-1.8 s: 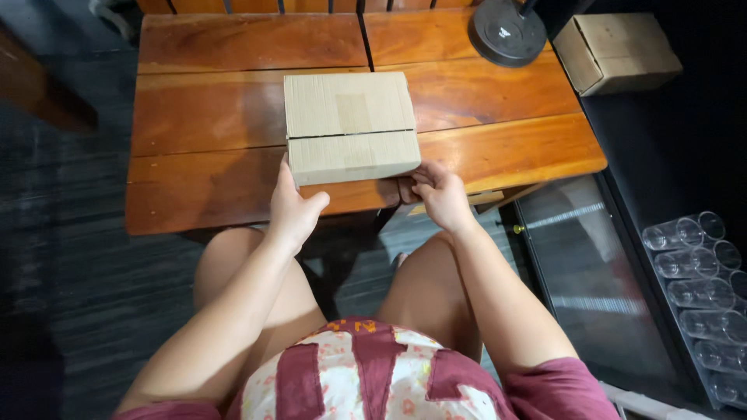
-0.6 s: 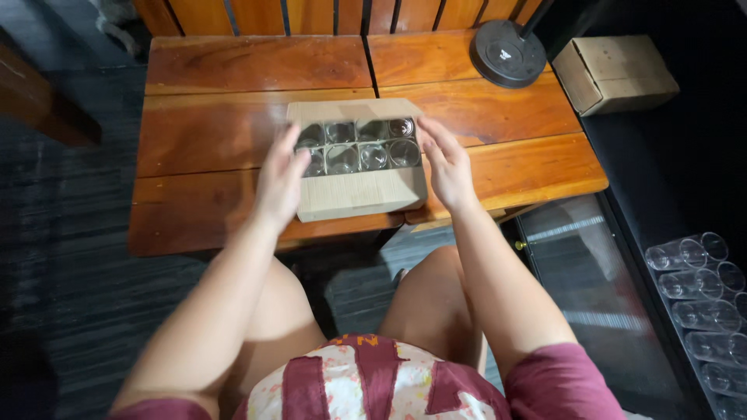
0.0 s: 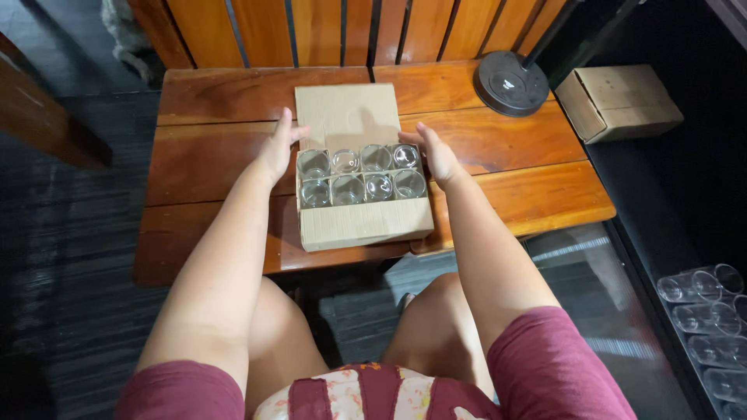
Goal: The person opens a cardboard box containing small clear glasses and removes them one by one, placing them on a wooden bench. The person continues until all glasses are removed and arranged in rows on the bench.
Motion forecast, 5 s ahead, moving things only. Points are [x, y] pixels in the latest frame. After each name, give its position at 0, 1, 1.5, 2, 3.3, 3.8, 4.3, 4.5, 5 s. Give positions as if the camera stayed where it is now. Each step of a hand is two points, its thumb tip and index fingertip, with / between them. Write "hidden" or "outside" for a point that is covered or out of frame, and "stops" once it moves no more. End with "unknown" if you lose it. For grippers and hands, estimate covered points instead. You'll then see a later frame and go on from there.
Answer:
left hand: [279, 107]/[311, 127] [315, 238]/[296, 216] [310, 230]/[301, 215] [300, 227]/[303, 211] [348, 318]/[341, 297] [353, 309]/[352, 296] [400, 222]/[400, 211] [403, 219]/[402, 204] [407, 224]/[398, 208]
right hand: [421, 123]/[397, 132] [434, 220]/[433, 207] [426, 215]/[426, 203] [440, 209]/[434, 207] [415, 286]/[413, 279] [427, 272]/[427, 264] [425, 229]/[427, 205] [422, 226]/[426, 200] [410, 230]/[419, 202]

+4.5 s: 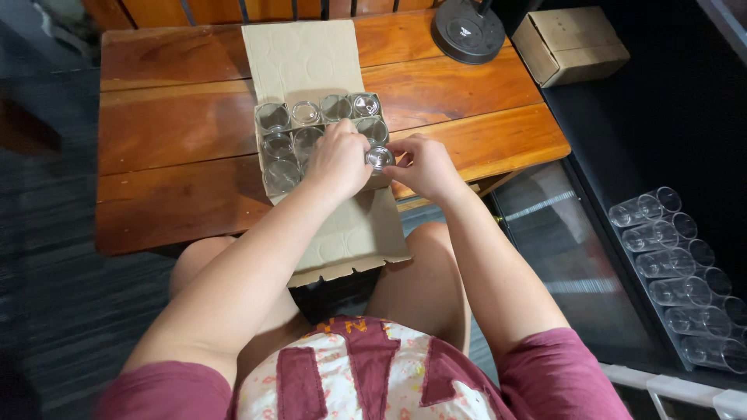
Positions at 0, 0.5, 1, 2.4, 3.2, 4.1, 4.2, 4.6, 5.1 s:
small clear glass: [378, 159] [378, 159] [379, 160] [429, 128] [502, 131] [520, 65] stops
left hand: [368, 167]/[366, 152] [372, 172]/[363, 157] [368, 167]/[362, 161] [420, 131]/[405, 137] [510, 148]/[491, 116] [520, 82]/[509, 62] [523, 82]/[510, 64] [522, 80]/[510, 63] [498, 119]/[496, 104]
right hand: [387, 172]/[389, 147] [375, 177]/[383, 149] [373, 177]/[380, 149] [423, 139]/[434, 115] [494, 152]/[524, 133] [514, 75]/[531, 68] [513, 74]/[531, 66] [511, 73]/[528, 64] [509, 108]/[522, 101]

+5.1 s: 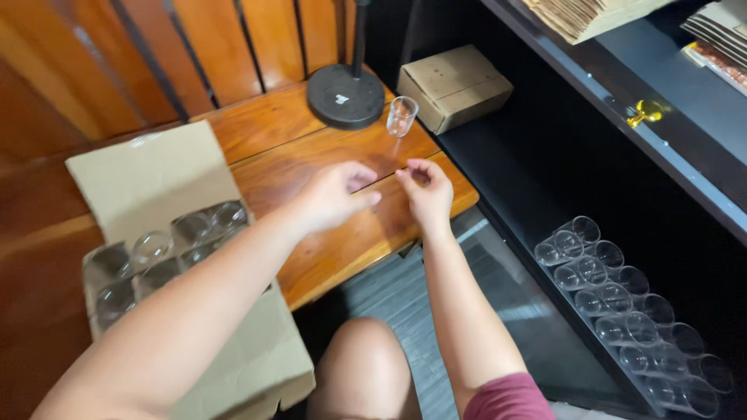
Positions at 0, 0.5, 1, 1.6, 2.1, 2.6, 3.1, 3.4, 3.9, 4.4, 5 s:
small clear glass: [207, 304] [207, 304] [207, 304] [207, 304] [209, 300] [207, 302] [205, 303] [204, 304] [206, 303] [205, 310] [215, 322]
left hand: [376, 198]/[373, 179] [225, 307]/[221, 296] [204, 329]/[185, 299] [208, 322]/[187, 288] [212, 321]/[191, 284] [214, 320]/[191, 284] [213, 319]/[191, 284] [214, 320]/[191, 285] [212, 321]/[191, 285] [210, 331]/[189, 296] [232, 336]/[205, 289]
right hand: [397, 172]/[409, 161] [329, 243]/[337, 232] [232, 312]/[230, 287] [218, 322]/[211, 278] [217, 323]/[211, 276] [218, 323]/[210, 277] [219, 322]/[212, 276] [217, 323]/[212, 276] [231, 320]/[216, 272] [235, 324]/[224, 282] [240, 325]/[241, 280]

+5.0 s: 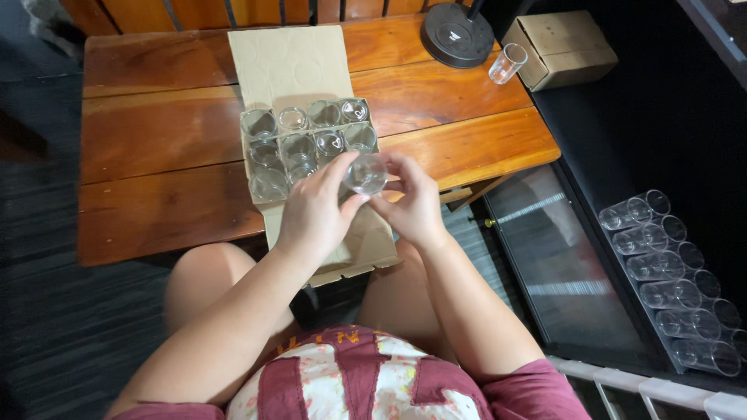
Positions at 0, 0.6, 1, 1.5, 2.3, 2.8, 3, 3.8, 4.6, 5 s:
small clear glass: [365, 176] [448, 145] [473, 107] [478, 76] [482, 64] stops
left hand: [361, 198]/[356, 151] [447, 165]/[444, 119] [475, 128]/[461, 101] [480, 96]/[464, 80] [491, 91]/[475, 81] [484, 81]/[470, 78] [486, 85]/[470, 81] [434, 138]/[435, 126] [353, 148]/[347, 130] [360, 152]/[347, 127]
right hand: [365, 194]/[379, 155] [435, 163]/[462, 135] [462, 124]/[489, 101] [473, 89]/[495, 70] [477, 83]/[490, 71] [472, 78]/[488, 75] [476, 82]/[492, 74] [424, 130]/[435, 117] [357, 156]/[368, 120] [362, 156]/[374, 121]

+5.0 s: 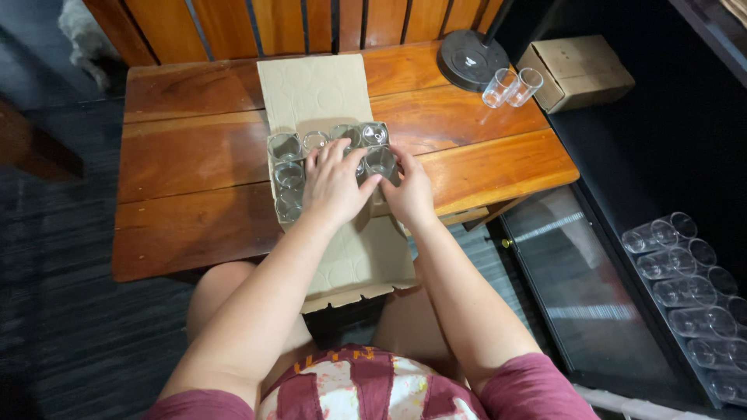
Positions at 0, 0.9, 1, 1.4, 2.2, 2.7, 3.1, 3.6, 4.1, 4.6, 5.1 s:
small clear glass: [379, 162] [379, 163] [379, 163] [379, 162] [378, 163] [380, 163] [380, 166] [381, 166] [381, 166] [383, 165] [417, 141]
left hand: [378, 177]/[365, 153] [376, 178]/[365, 152] [375, 179]/[365, 152] [375, 178]/[365, 152] [375, 179]/[365, 153] [375, 178]/[365, 154] [375, 179]/[366, 154] [377, 180]/[367, 154] [377, 182]/[367, 156] [379, 181]/[372, 151] [416, 162]/[403, 127]
right hand: [380, 181]/[391, 147] [381, 181]/[392, 146] [381, 182]/[392, 146] [381, 182]/[392, 147] [381, 183]/[392, 147] [381, 183]/[393, 147] [376, 183]/[390, 149] [378, 185]/[389, 151] [375, 184]/[383, 154] [380, 184]/[391, 152] [404, 160]/[423, 127]

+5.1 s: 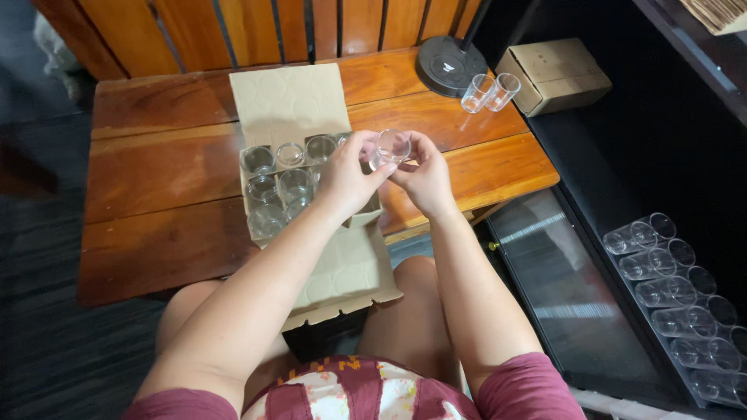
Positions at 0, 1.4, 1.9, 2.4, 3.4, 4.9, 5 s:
small clear glass: [390, 150] [454, 97] [458, 93] [457, 91] [452, 95] stops
left hand: [391, 171]/[377, 136] [463, 114]/[445, 93] [465, 111]/[448, 90] [466, 113]/[447, 87] [309, 177]/[304, 156] [299, 223]/[291, 200] [299, 223]/[291, 200]
right hand: [379, 169]/[398, 136] [449, 108]/[466, 93] [455, 107]/[464, 98] [457, 111]/[465, 98] [382, 162]/[389, 154] [309, 223]/[313, 195] [310, 222]/[314, 194]

